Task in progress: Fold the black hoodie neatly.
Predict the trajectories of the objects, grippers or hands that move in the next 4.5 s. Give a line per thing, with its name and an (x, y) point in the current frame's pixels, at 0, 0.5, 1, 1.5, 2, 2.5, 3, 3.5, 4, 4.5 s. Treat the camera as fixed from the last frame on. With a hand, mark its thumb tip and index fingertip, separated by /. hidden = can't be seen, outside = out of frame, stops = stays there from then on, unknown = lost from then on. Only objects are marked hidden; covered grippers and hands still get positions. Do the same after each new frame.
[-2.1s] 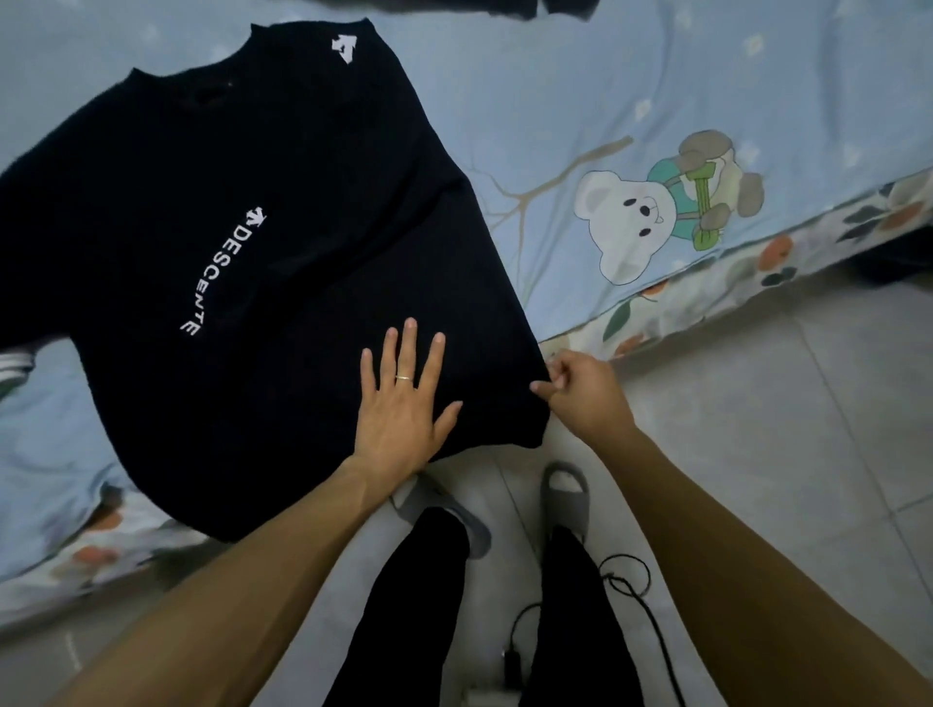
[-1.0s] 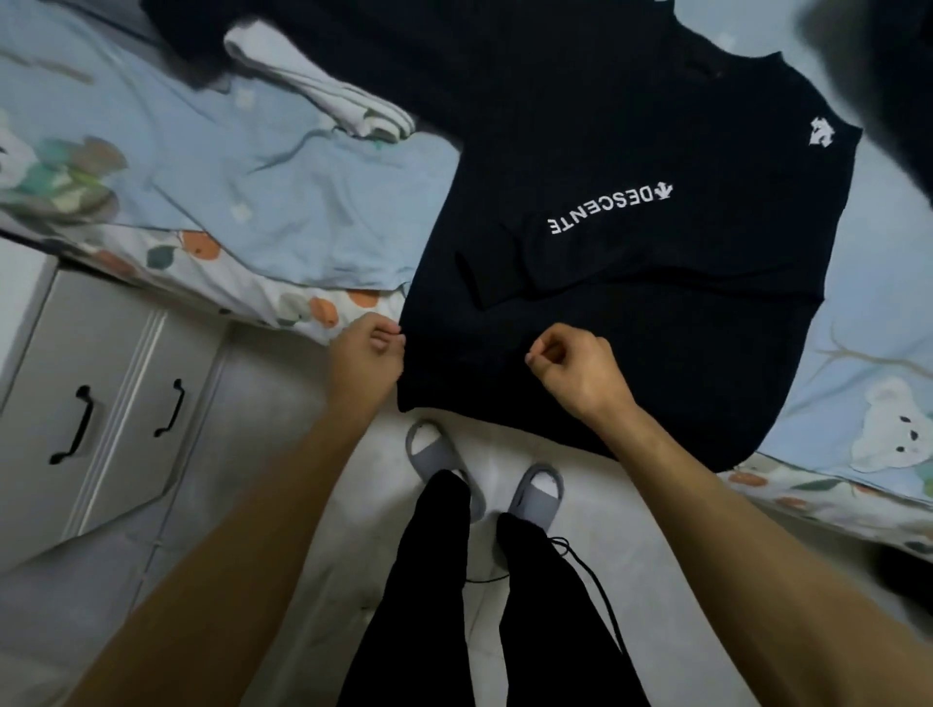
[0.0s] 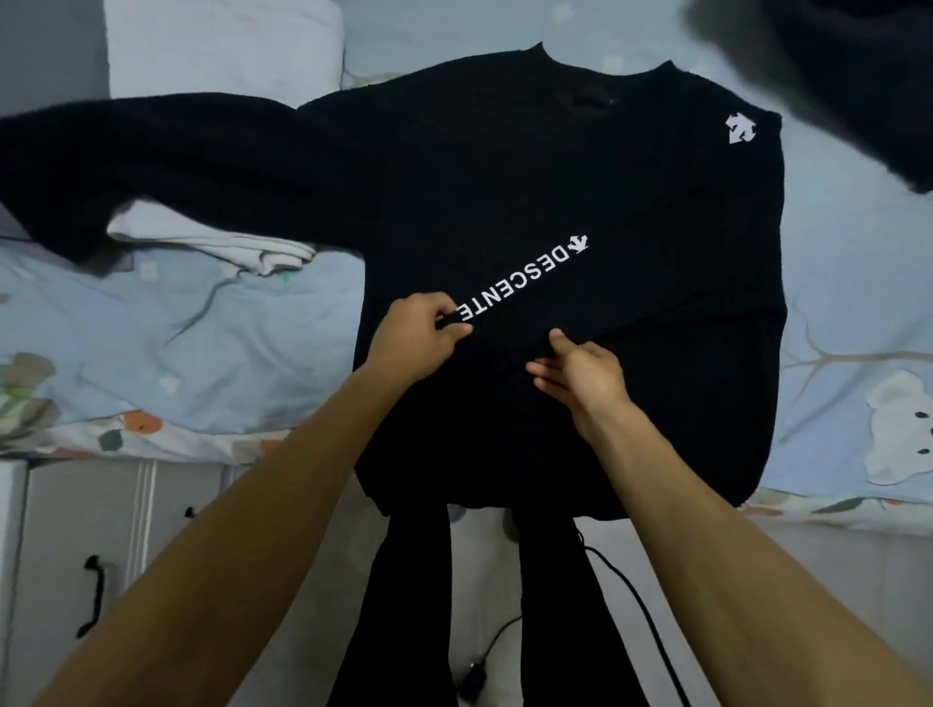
black sweatshirt: (569, 292) (566, 286) (572, 291) (576, 294) (595, 287) (576, 278) (561, 277) (543, 284) (531, 288) (530, 287)
left hand: (470, 318)/(460, 318) (454, 296)/(450, 307) (540, 278)/(527, 267) (581, 243)/(556, 243) (481, 331)/(444, 333) (451, 355)/(429, 306) (395, 372)/(413, 328) (351, 343)/(368, 337) (344, 356)/(370, 332) (359, 363)/(382, 320)
right hand: (552, 332)/(551, 347) (559, 333)/(557, 339) (597, 315)/(593, 336) (622, 325)/(626, 352) (538, 351)/(533, 357) (503, 337)/(505, 359) (452, 361)/(464, 379) (448, 357)/(455, 384) (419, 359)/(430, 377) (409, 366)/(419, 379)

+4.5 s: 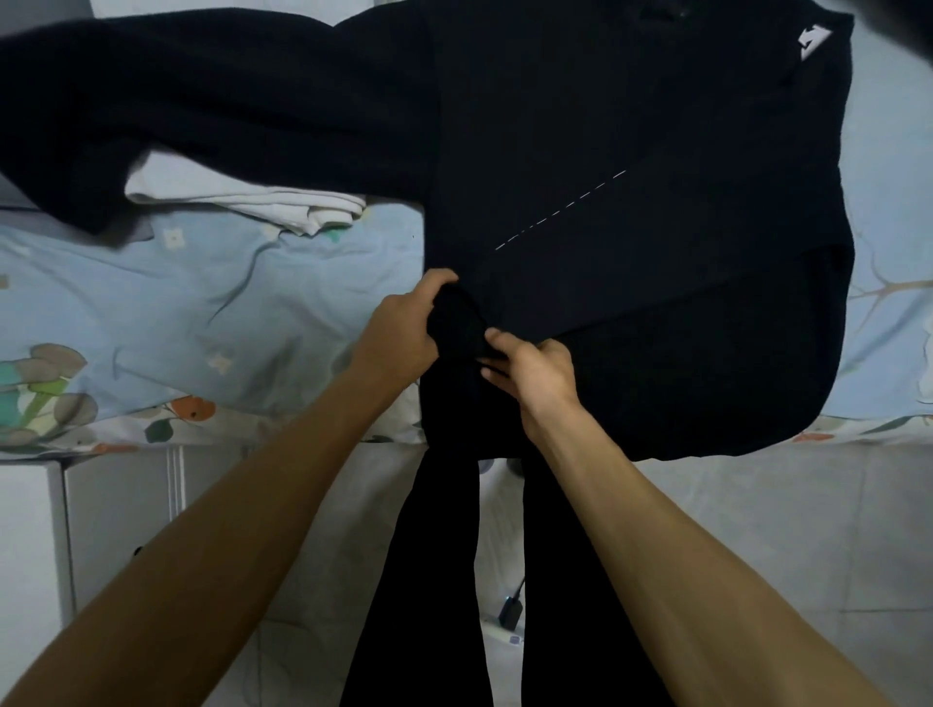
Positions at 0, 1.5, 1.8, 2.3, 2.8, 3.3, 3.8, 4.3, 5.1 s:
black sweatshirt: (634, 233) (726, 220) (613, 200) (481, 106) (708, 201) (809, 228) (834, 209) (646, 202) (640, 172)
left hand: (429, 327)/(450, 279) (222, 280)/(246, 277) (31, 187)/(81, 210) outside (485, 268)/(519, 197) (741, 345)/(729, 313) (582, 277)/(591, 260) (433, 214)/(429, 141) (479, 169)/(456, 119)
right hand: (490, 326)/(495, 340) (449, 244)/(426, 223) (157, 173)/(162, 160) (173, 94)/(170, 122) (582, 138)/(582, 138) (929, 362)/(904, 332) (811, 252)/(796, 242) (531, 144)/(525, 103) (495, 88)/(492, 25)

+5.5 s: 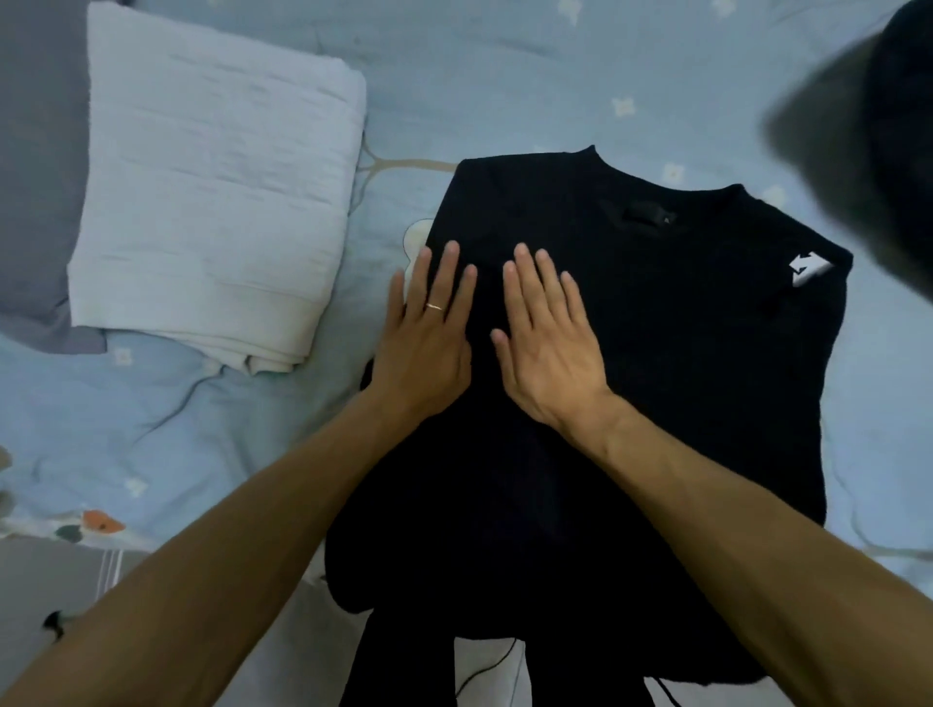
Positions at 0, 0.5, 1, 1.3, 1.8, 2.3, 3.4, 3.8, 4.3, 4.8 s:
black sweatshirt: (605, 386) (603, 403) (622, 428) (616, 447) (592, 477) (574, 538) (618, 535) (578, 356) (580, 336) (592, 335)
left hand: (472, 337)/(473, 276) (564, 422)/(565, 362) (606, 517)/(595, 450) (583, 583)/(573, 521) (368, 622)/(345, 602) (327, 689)/(327, 667) (353, 529)/(376, 436) (430, 195)/(401, 190) (433, 175)/(422, 176) (587, 275)/(594, 224)
right hand: (503, 336)/(522, 277) (581, 482)/(607, 419) (673, 592)/(710, 534) (668, 635)/(687, 570) outside/(495, 657) outside/(488, 675) (782, 567)/(765, 540) (708, 246)/(698, 259) (644, 196)/(655, 207) (675, 374)/(684, 297)

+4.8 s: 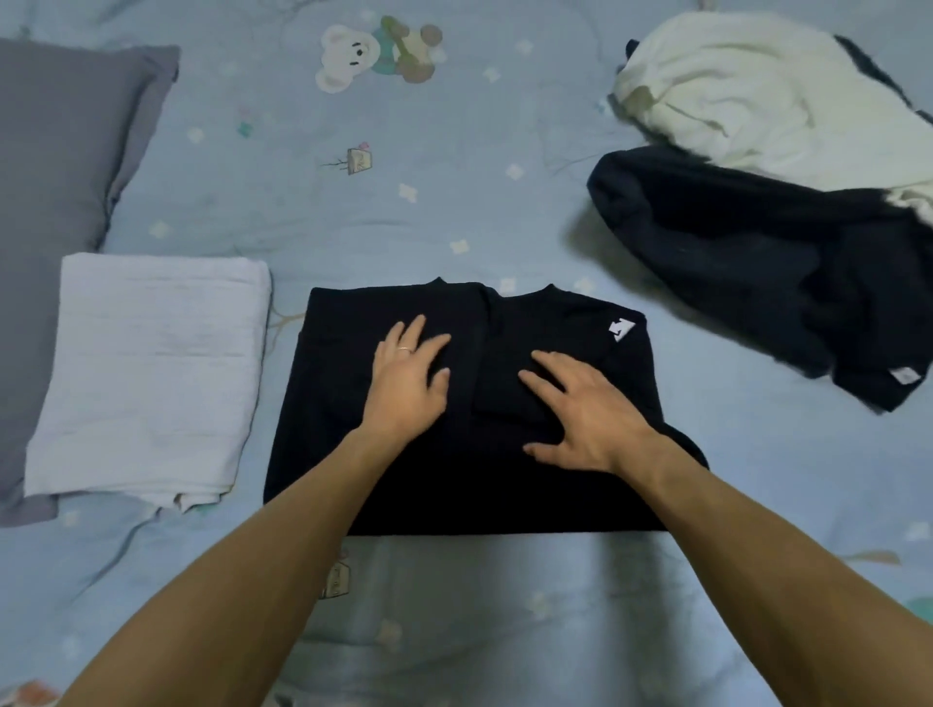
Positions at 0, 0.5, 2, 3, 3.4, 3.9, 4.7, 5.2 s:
black sweatshirt: (474, 415) (478, 406) (487, 408) (446, 638) (463, 554) (550, 579) (426, 549) (415, 548)
left hand: (450, 369)/(448, 330) (548, 389)/(530, 343) (387, 529)/(409, 460) (259, 539)/(302, 463) (539, 548)/(558, 524) (679, 493)/(697, 482) (330, 534)/(354, 494) (389, 609)/(385, 535)
right hand: (536, 433)/(532, 371) (646, 365)/(654, 391) (590, 522)/(572, 463) (726, 595)/(725, 545) (667, 615)/(681, 610) (719, 590)/(725, 602) (347, 635)/(382, 632) (433, 607)/(445, 536)

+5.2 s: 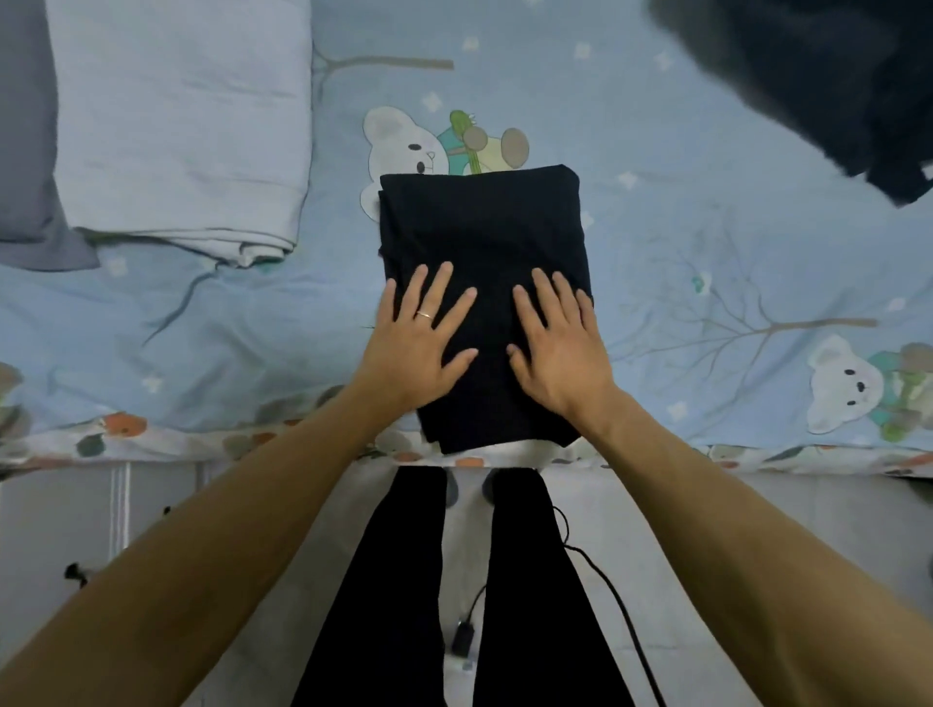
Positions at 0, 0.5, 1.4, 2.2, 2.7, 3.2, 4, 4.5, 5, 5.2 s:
black sweatshirt: (488, 306) (492, 315) (507, 314) (496, 315) (475, 340) outside (147, 76) (176, 94) stops
left hand: (467, 353)/(459, 295) (533, 281)/(539, 248) (510, 263)/(493, 206) (444, 330)/(433, 343) (326, 270)/(333, 253) outside (107, 161)/(31, 56) (151, 175)/outside (148, 19)/outside outside
right hand: (511, 347)/(520, 292) (560, 304)/(576, 291) (543, 310)/(563, 260) (551, 331)/(565, 311) (574, 261)/(558, 238) outside (243, 174)/(271, 96) (259, 186)/(222, 11) (274, 67)/(278, 32) (448, 9)/outside

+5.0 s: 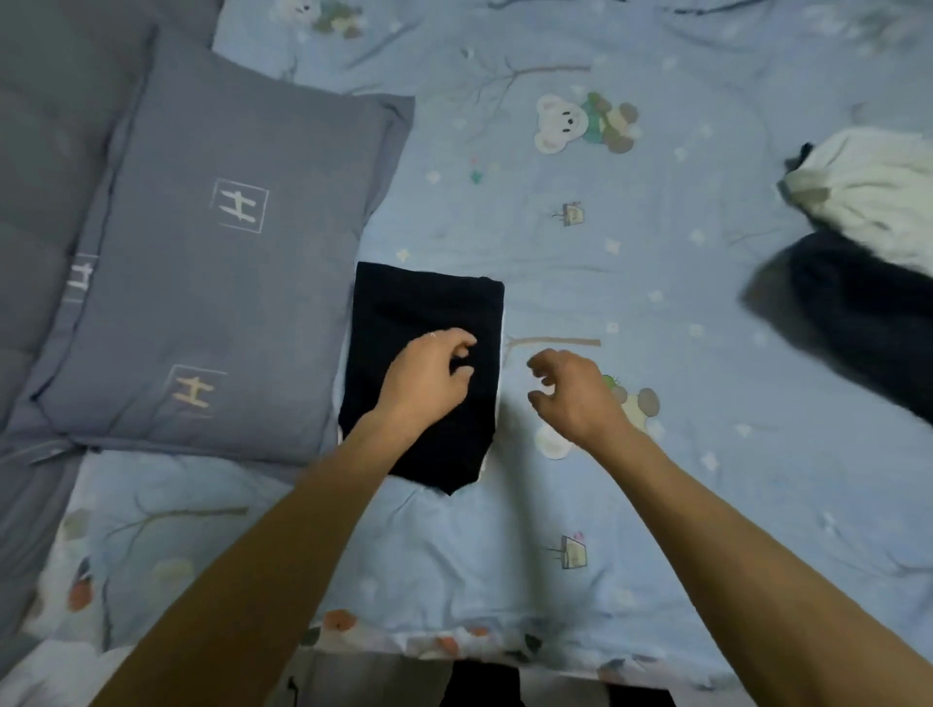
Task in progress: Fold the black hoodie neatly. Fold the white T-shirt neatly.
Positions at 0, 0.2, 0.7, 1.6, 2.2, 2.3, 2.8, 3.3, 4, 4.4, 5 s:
white T-shirt: (875, 189) (875, 189) (875, 189) (889, 219) (865, 408) (851, 451) (697, 594) (700, 562) (653, 543) (652, 533) (645, 534)
left hand: (458, 368)/(465, 336) (588, 391)/(610, 379) outside outside outside outside outside outside outside outside outside
right hand: (527, 391)/(525, 363) (687, 417)/(676, 390) outside outside outside outside outside outside outside outside outside

